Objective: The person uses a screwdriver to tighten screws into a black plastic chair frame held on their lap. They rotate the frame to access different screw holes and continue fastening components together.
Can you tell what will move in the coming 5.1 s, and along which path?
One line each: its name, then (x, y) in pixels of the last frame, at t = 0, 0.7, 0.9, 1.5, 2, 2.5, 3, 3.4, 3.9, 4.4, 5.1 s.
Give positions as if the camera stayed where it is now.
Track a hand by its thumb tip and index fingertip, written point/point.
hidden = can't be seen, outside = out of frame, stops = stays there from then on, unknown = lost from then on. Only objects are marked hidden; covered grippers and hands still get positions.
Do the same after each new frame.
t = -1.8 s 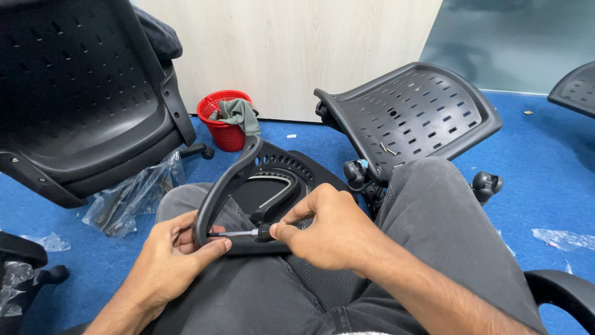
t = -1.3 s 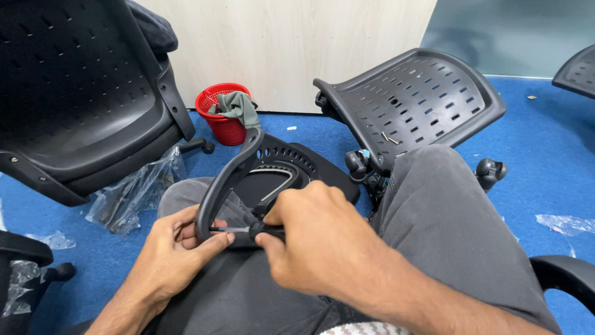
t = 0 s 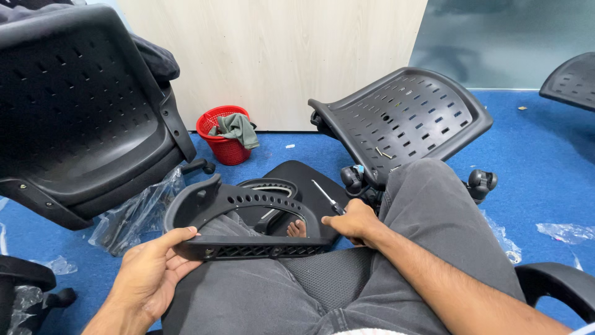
black plastic chair armrest frame: (253, 199) (264, 190) (266, 189) (265, 191) (207, 178) (208, 161) (220, 169) (222, 199) (232, 214) (289, 215) (300, 213)
black-handled screwdriver: (336, 207) (347, 209) (346, 213) (308, 204) (318, 161) (330, 154) (341, 148) (327, 165) (323, 165) (350, 161) (368, 129)
left hand: (189, 232)/(193, 236) (177, 180)/(215, 219) (202, 194)/(217, 216) (261, 248)/(267, 241) (190, 122)/(217, 140) (208, 116)/(215, 127) (218, 89)/(209, 82) (204, 135)/(206, 141) (212, 145)/(211, 148) (297, 172)/(279, 179) (300, 183)/(279, 186)
right hand: (327, 220)/(345, 230) (331, 220)/(346, 237) (331, 218)/(345, 241) (292, 219)/(298, 224) (308, 186)/(313, 151) (317, 171)/(329, 137) (334, 159)/(347, 123) (325, 179)/(328, 147) (329, 187)/(320, 167) (339, 170)/(349, 179) (359, 138)/(361, 142)

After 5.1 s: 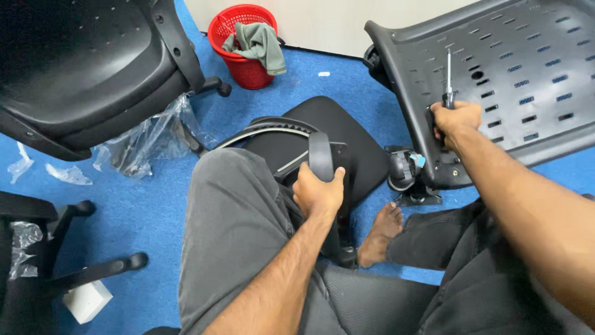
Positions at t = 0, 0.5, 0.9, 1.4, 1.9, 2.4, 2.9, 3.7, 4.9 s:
black plastic chair armrest frame: (337, 209) (336, 203) (329, 208) (332, 209) (335, 175) (243, 229) (260, 236) (258, 231) (277, 234)
black-handled screwdriver: (449, 95) (433, 94) (430, 94) (460, 94) (463, 92) (419, 149) (409, 175) (409, 177) (403, 105)
left hand: (343, 168)/(313, 165) (342, 178)/(317, 172) (328, 183)/(306, 181) (322, 183)/(303, 183) (320, 163)/(308, 154) (204, 155)/(199, 126) (202, 145)/(218, 101) (213, 159)/(231, 136) (246, 128)/(245, 103)
right hand: (430, 106)/(432, 112) (422, 110)/(433, 113) (430, 113)/(443, 108) (447, 103)/(446, 110) (430, 96)/(428, 103) (373, 180)/(369, 143) (348, 221)/(352, 170) (365, 208)/(369, 172) (320, 140)/(345, 116)

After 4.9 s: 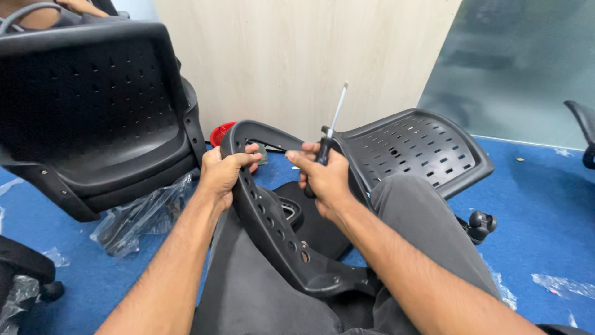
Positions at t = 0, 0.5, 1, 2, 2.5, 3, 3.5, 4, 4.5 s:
black-handled screwdriver: (327, 141) (296, 119) (286, 116) (288, 109) (291, 111) (285, 101) (292, 108) (299, 121) (316, 124)
left hand: (253, 157)/(252, 147) (254, 156)/(252, 146) (255, 164)/(251, 156) (261, 163)/(255, 155) (261, 162)/(259, 153) (259, 163)/(262, 143) (260, 162)/(261, 145) (260, 151)/(261, 146) (253, 137)/(252, 146)
right hand: (291, 158)/(303, 150) (267, 137)/(277, 125) (256, 138)/(268, 128) (258, 138)/(276, 126) (262, 137)/(276, 124) (263, 134)/(275, 120) (262, 134)/(283, 125) (279, 139)/(283, 136) (328, 133)/(324, 122)

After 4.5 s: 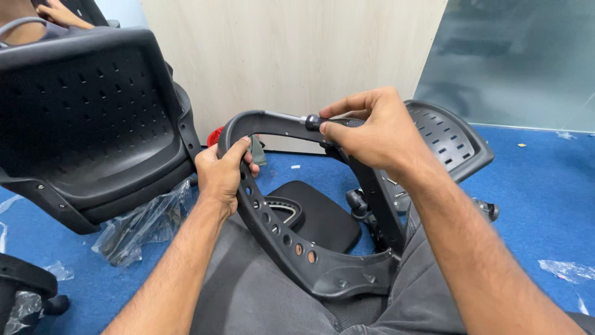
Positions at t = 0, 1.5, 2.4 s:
left hand: (248, 139)/(247, 148) (259, 138)/(259, 146) (262, 143)/(260, 150)
right hand: (325, 131)/(321, 119) (318, 120)/(319, 127) (324, 95)/(331, 95)

